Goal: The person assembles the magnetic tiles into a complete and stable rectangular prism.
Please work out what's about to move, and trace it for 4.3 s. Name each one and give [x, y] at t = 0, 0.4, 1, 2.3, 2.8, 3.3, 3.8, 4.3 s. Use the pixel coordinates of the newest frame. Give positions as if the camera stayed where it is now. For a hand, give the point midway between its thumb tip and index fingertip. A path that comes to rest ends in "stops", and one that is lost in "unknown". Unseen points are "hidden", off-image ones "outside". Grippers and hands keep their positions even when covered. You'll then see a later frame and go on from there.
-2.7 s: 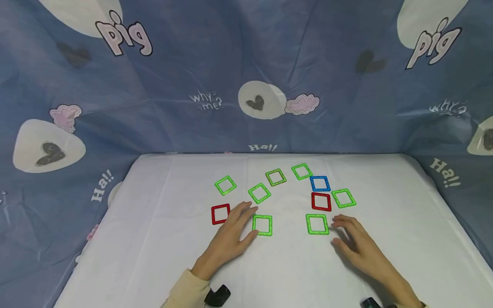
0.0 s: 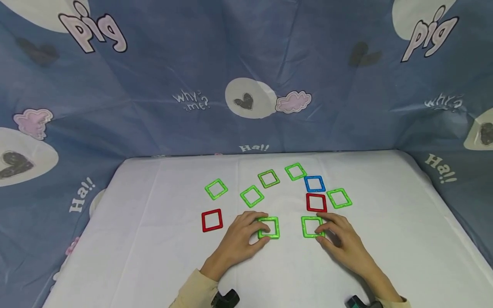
green square magnetic tile: [313, 227] [312, 226] [311, 226] [298, 229] [295, 228] [293, 229] stops
right hand: [311, 236] [311, 236] [310, 236] [297, 240] [294, 238] stops

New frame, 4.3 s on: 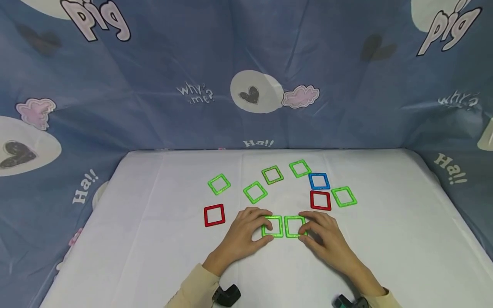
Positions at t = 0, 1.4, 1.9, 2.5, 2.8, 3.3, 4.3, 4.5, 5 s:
left hand: [267, 234] [268, 235] [268, 235] [269, 236] [268, 235] [265, 229] [220, 213] stops

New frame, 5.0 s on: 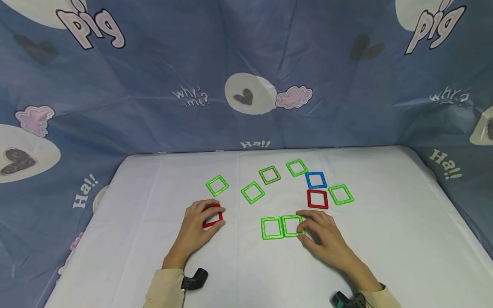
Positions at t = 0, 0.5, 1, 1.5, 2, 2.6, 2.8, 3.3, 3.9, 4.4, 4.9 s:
red square magnetic tile: [213, 216] [214, 215] [215, 211] [218, 209] [223, 210] [230, 212] [232, 213] [237, 215] [244, 218] [246, 218] [251, 218]
left hand: [220, 217] [221, 218] [218, 215] [217, 215] [221, 217] [228, 218] [229, 218] [235, 221] [242, 223] [244, 224] [249, 223]

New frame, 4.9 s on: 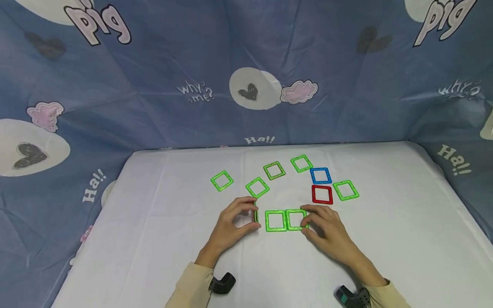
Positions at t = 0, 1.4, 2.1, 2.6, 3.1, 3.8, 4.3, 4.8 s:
right hand: [297, 229] [296, 229] [296, 230] [296, 229] [296, 230] [304, 222] [316, 215] [331, 205]

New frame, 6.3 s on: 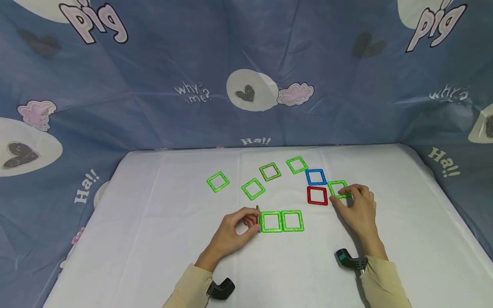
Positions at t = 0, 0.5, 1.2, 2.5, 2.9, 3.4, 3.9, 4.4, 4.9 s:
green square magnetic tile: [340, 189] [340, 187] [344, 186] [327, 188] [318, 191] [311, 194] [303, 196] [298, 197] [292, 200]
right hand: [332, 197] [335, 194] [350, 186] [334, 187] [325, 189] [316, 191] [309, 194] [304, 195] [298, 198]

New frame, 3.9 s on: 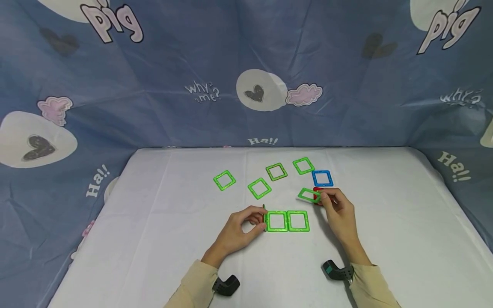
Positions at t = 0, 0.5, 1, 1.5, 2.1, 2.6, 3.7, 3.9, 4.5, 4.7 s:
green square magnetic tile: [310, 196] [305, 197] [299, 199] [295, 201] [291, 202] [288, 202] [283, 203] [280, 205] stops
right hand: [315, 194] [311, 196] [304, 198] [301, 199] [296, 200] [293, 201] [286, 202] [284, 203] stops

